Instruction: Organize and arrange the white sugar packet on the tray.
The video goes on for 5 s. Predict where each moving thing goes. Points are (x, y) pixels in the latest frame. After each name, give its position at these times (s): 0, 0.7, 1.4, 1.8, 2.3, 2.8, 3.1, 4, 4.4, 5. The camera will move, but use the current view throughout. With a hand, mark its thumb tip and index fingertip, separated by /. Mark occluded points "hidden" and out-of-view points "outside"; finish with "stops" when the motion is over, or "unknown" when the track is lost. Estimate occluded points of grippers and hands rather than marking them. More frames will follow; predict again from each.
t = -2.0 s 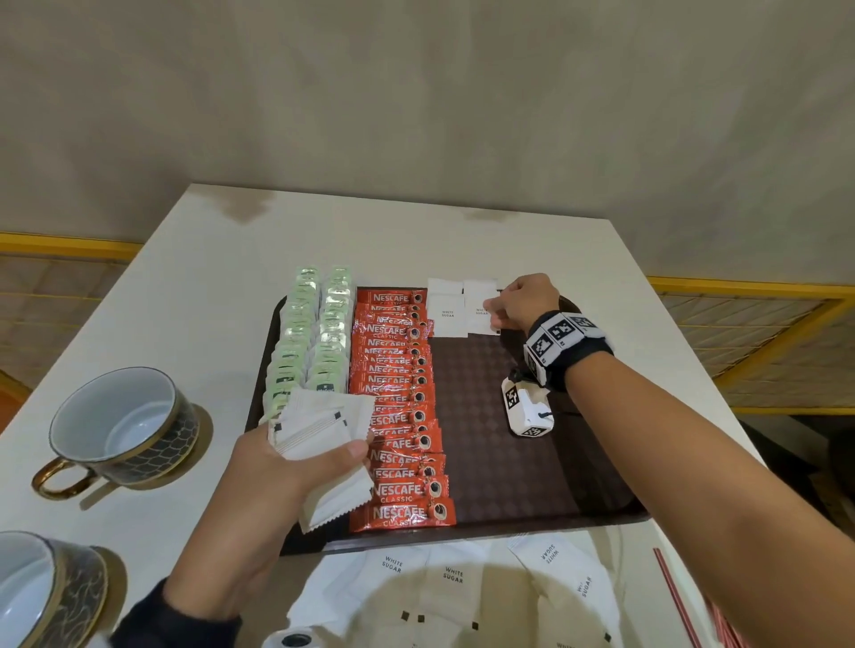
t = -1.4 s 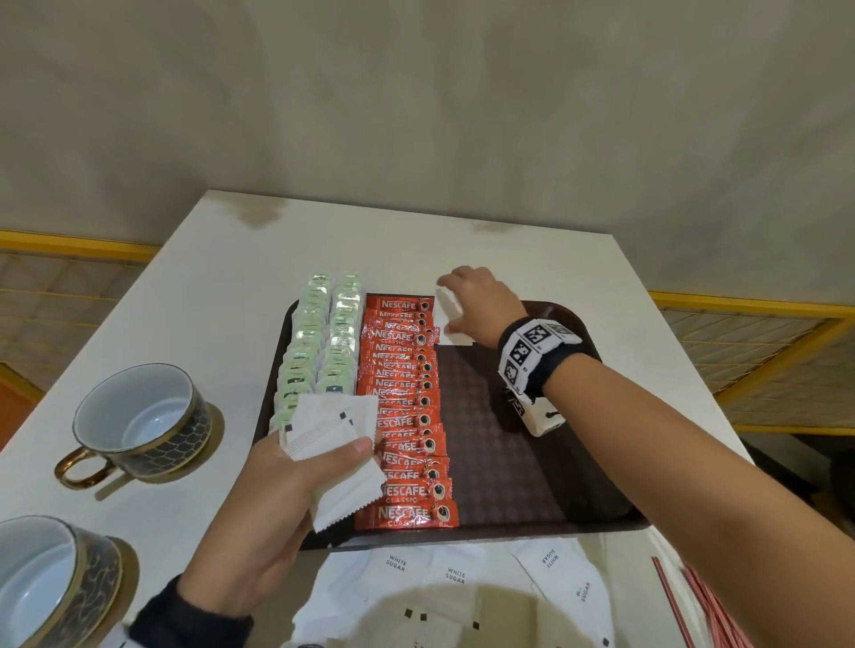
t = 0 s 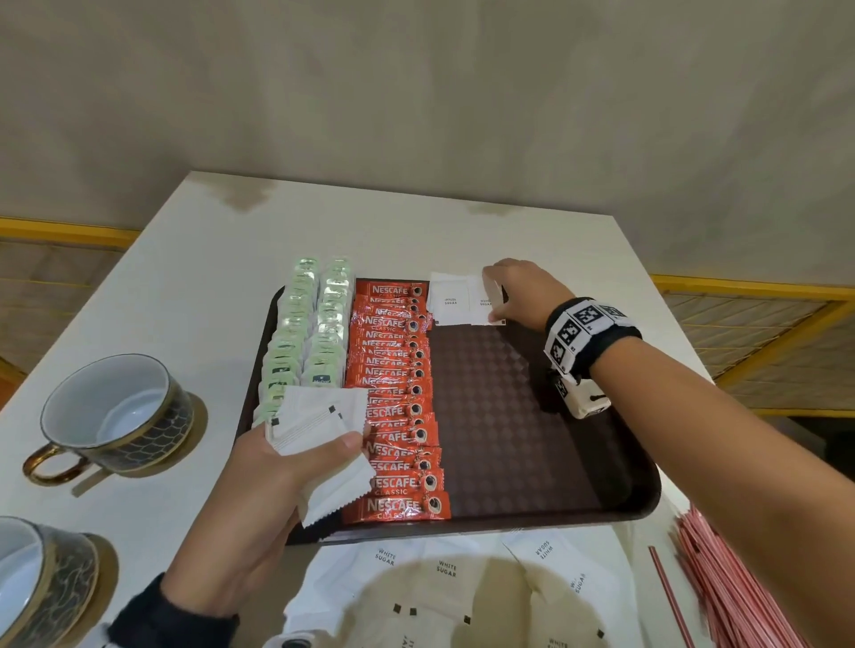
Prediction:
stack of white sugar packets: (325, 448) (315, 450) (419, 384) (438, 415) (411, 423) (390, 416) (383, 420) (239, 430) (256, 426) (286, 429)
white sugar packet: hidden hidden hidden hidden (471, 395) (482, 443) (489, 439) (456, 300) (450, 297) (486, 312)
left hand: (359, 445)/(360, 398) (350, 445)/(350, 398) (469, 398)/(452, 339) (464, 417)/(474, 357) (460, 463)/(491, 393) (443, 430)/(452, 384) (446, 461)/(438, 391) (274, 413)/(274, 376) (285, 413)/(283, 380) (298, 409)/(314, 374)
right hand: (492, 320)/(497, 295) (450, 319)/(447, 281) (433, 331)/(429, 317) (500, 347)/(503, 331) (490, 451)/(508, 408) (523, 484)/(522, 471) (504, 480)/(524, 445) (483, 299)/(471, 297) (463, 295)/(457, 282) (497, 309)/(496, 292)

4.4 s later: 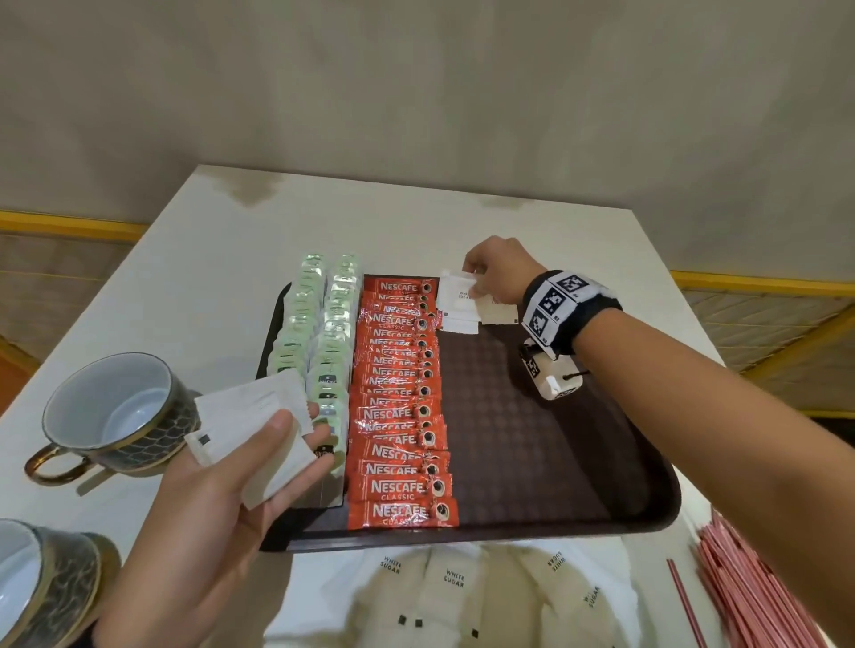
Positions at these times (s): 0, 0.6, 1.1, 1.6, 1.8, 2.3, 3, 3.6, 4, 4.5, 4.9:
stack of white sugar packets: (256, 430) (286, 434) (355, 371) (384, 356) (383, 354) (407, 360) (390, 387) (318, 368) (280, 373) (281, 376) (276, 389)
white sugar packet: (460, 294) (497, 310) hidden hidden hidden hidden (492, 305) (492, 305) hidden hidden hidden
white sugar packet: hidden hidden hidden (398, 326) (394, 318) (455, 352) (429, 439) (484, 333) (464, 321) stops
white sugar packet: hidden hidden hidden (470, 346) (494, 344) (479, 361) (439, 452) (493, 339) (475, 323) (473, 319) (507, 320)
white sugar packet: hidden hidden hidden hidden hidden hidden hidden (331, 350) (293, 348) (295, 350) (291, 363)
left hand: (286, 417)/(285, 382) (299, 415)/(317, 376) (367, 368)/(372, 330) (397, 364)/(411, 323) (403, 355)/(406, 317) (443, 368)/(445, 334) (428, 381)/(437, 353) (324, 355)/(331, 343) (275, 351)/(287, 342) (273, 353)/(290, 341) (269, 364)/(280, 348)
right hand: (473, 292)/(467, 278) (508, 307)/(507, 289) (424, 291)/(442, 284) (471, 338)/(467, 306) (521, 306)/(510, 305) (484, 372)/(502, 349) (431, 420)/(419, 382) (497, 330)/(497, 328) (481, 321)/(493, 315) (475, 311)/(486, 306) (515, 314)/(527, 310)

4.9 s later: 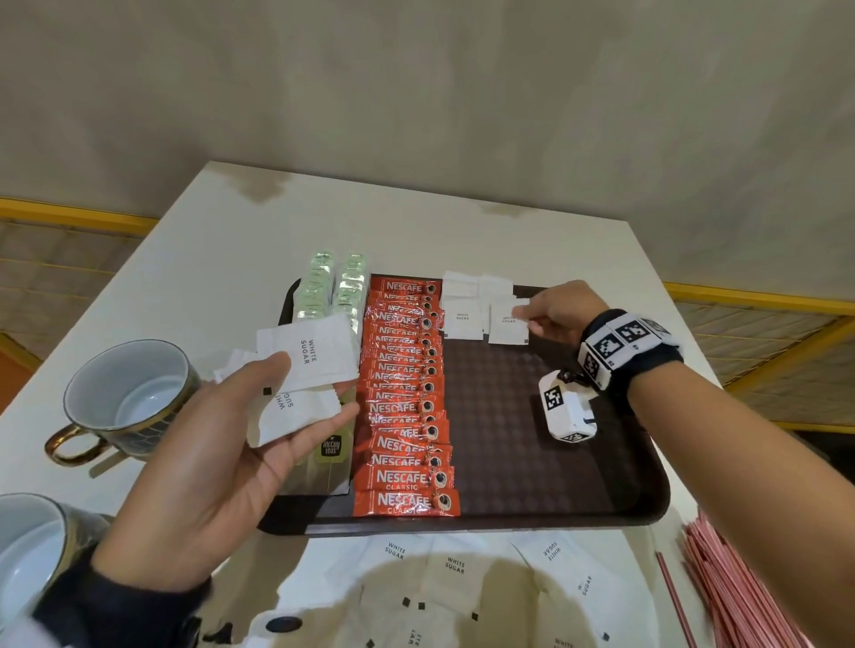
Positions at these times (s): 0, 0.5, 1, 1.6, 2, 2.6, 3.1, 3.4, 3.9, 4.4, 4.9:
stack of white sugar packets: (297, 377) (303, 385) (302, 387) (302, 392) (301, 396) (306, 401) (312, 404) (298, 405) (305, 408) (307, 409) (352, 381)
white sugar packet: (311, 353) (318, 360) (315, 363) (315, 368) (313, 374) (320, 377) (326, 381) (311, 381) (317, 385) (321, 386) (370, 363)
left hand: (291, 352)/(301, 338) (299, 362)/(311, 351) (298, 365)/(312, 355) (297, 369)/(311, 361) (298, 376)/(308, 363) (303, 378)/(315, 370) (310, 380)/(325, 372) (295, 379)/(308, 374) (303, 384)/(312, 373) (307, 385)/(315, 372) (353, 364)/(354, 343)
right hand: (517, 317)/(528, 313) (499, 317)/(515, 313) (509, 306)/(523, 310) (498, 319)/(521, 309) (504, 317)/(521, 307) (507, 318)/(526, 309) (464, 297)/(474, 254) (452, 319)/(442, 268) (456, 316)/(447, 268) (455, 319)/(443, 270) (418, 280)/(420, 247)

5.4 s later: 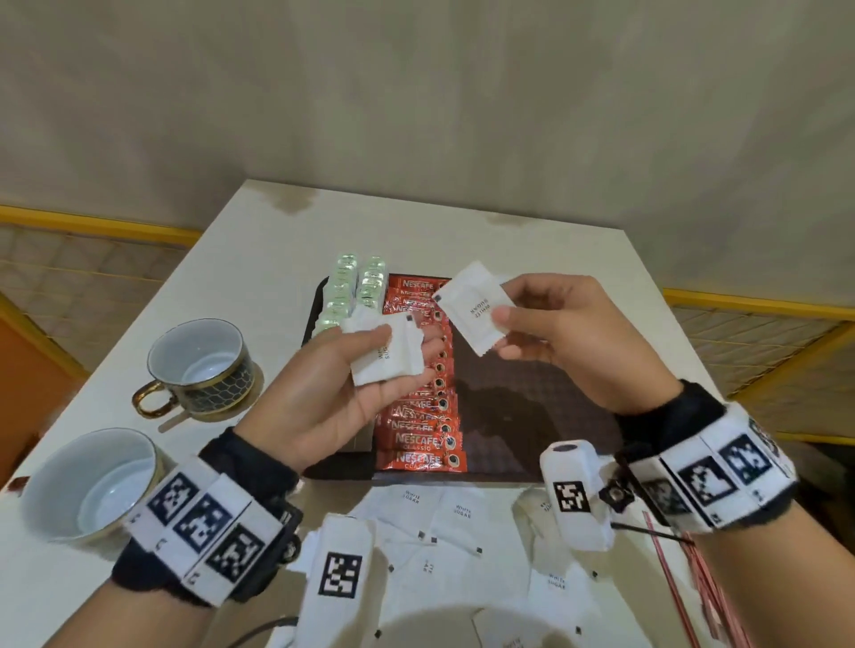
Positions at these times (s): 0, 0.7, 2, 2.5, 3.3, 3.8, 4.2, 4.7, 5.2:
stack of white sugar packets: (385, 346) (408, 370) (397, 377) (343, 381) (343, 382) stops
white sugar packet: hidden (446, 372) (456, 373) (472, 312) stops
white sugar packet: (477, 307) (520, 382) (481, 379) (481, 318) (517, 319) (506, 319) (504, 319) (503, 331) (503, 331)
left hand: (394, 332)/(418, 320) (427, 368)/(434, 335) (420, 364)/(420, 345) (354, 352)/(361, 340) (357, 352)/(364, 337) (363, 359)/(372, 345) stops
right hand: (492, 312)/(484, 309) (529, 366)/(509, 357) (491, 378)/(490, 370) (492, 322)/(496, 316) (518, 320)/(536, 323) (511, 320)/(522, 321) (505, 309)/(515, 314) (468, 314)/(470, 282) (467, 324)/(463, 283)

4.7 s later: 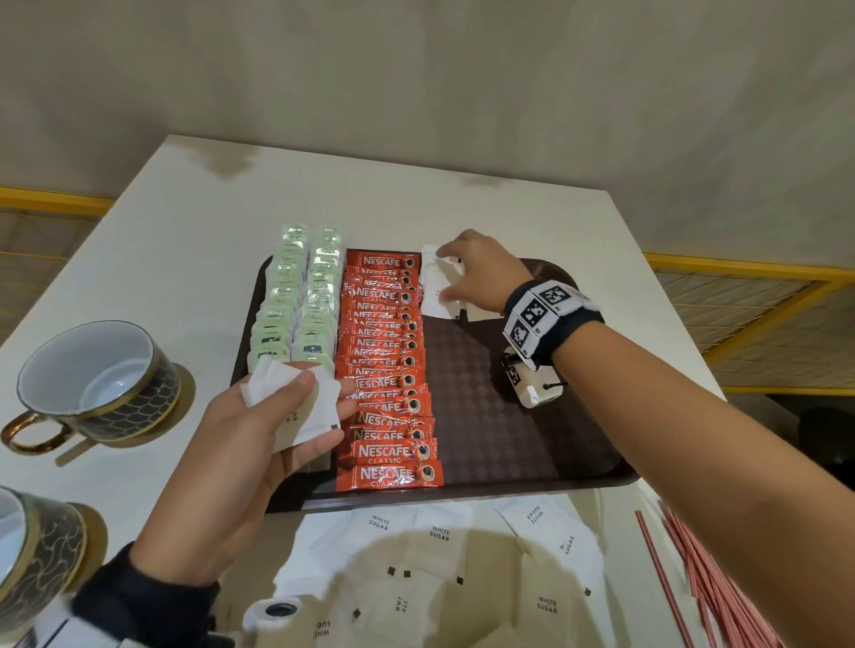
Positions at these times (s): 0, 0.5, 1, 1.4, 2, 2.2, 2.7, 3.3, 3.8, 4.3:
stack of white sugar packets: (295, 402) (290, 402) (317, 371) (349, 371) (435, 305) stops
white sugar packet: hidden hidden hidden (405, 375) (506, 308) (491, 305) (478, 303) stops
left hand: (310, 370)/(322, 349) (302, 370)/(314, 351) (311, 361)/(332, 330) (355, 350)/(391, 331) (436, 288)/(440, 276) (442, 296)/(445, 283) (438, 300)/(437, 275) (428, 470)/(424, 460) (368, 615)/(352, 567) (384, 641)/(331, 600)
right hand: (441, 294)/(442, 256) (440, 305)/(434, 257) (401, 281)/(402, 236) (413, 383)/(410, 356) (523, 325)/(528, 318) (505, 321)/(511, 314) (493, 318)/(499, 316) (506, 457)/(508, 459) (477, 601)/(460, 574) (518, 574)/(535, 531)

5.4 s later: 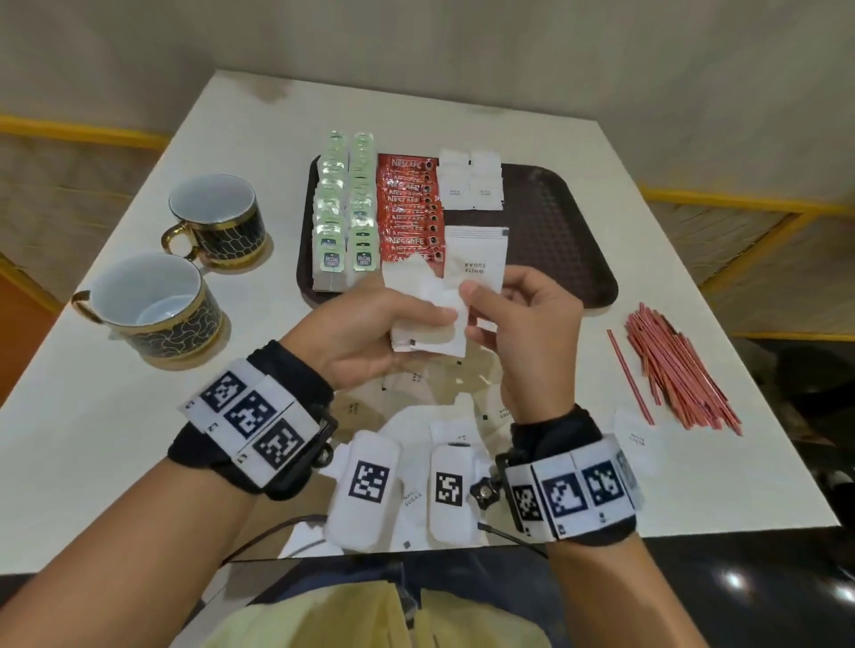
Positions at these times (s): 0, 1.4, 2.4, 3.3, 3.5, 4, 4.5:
fanned bunch of white sugar packets: (432, 309) (255, 302) (375, 325) (385, 325) (398, 326) (398, 304) (410, 283)
small bunch of white sugar packets: (535, 482) (535, 482) (525, 467) (492, 381) (486, 321) (438, 306) (471, 282)
left hand: (448, 324)/(467, 283) (278, 296)/(289, 260) (394, 334)/(399, 293) (405, 318)/(414, 307) (423, 314)/(437, 299) (427, 299)/(440, 263) (440, 275)/(441, 236)
right hand: (468, 285)/(475, 282) (405, 359)/(414, 362) (545, 516)/(531, 454) (491, 387)/(497, 372) (484, 319)/(489, 301) (428, 299)/(456, 279) (495, 283)/(489, 268)

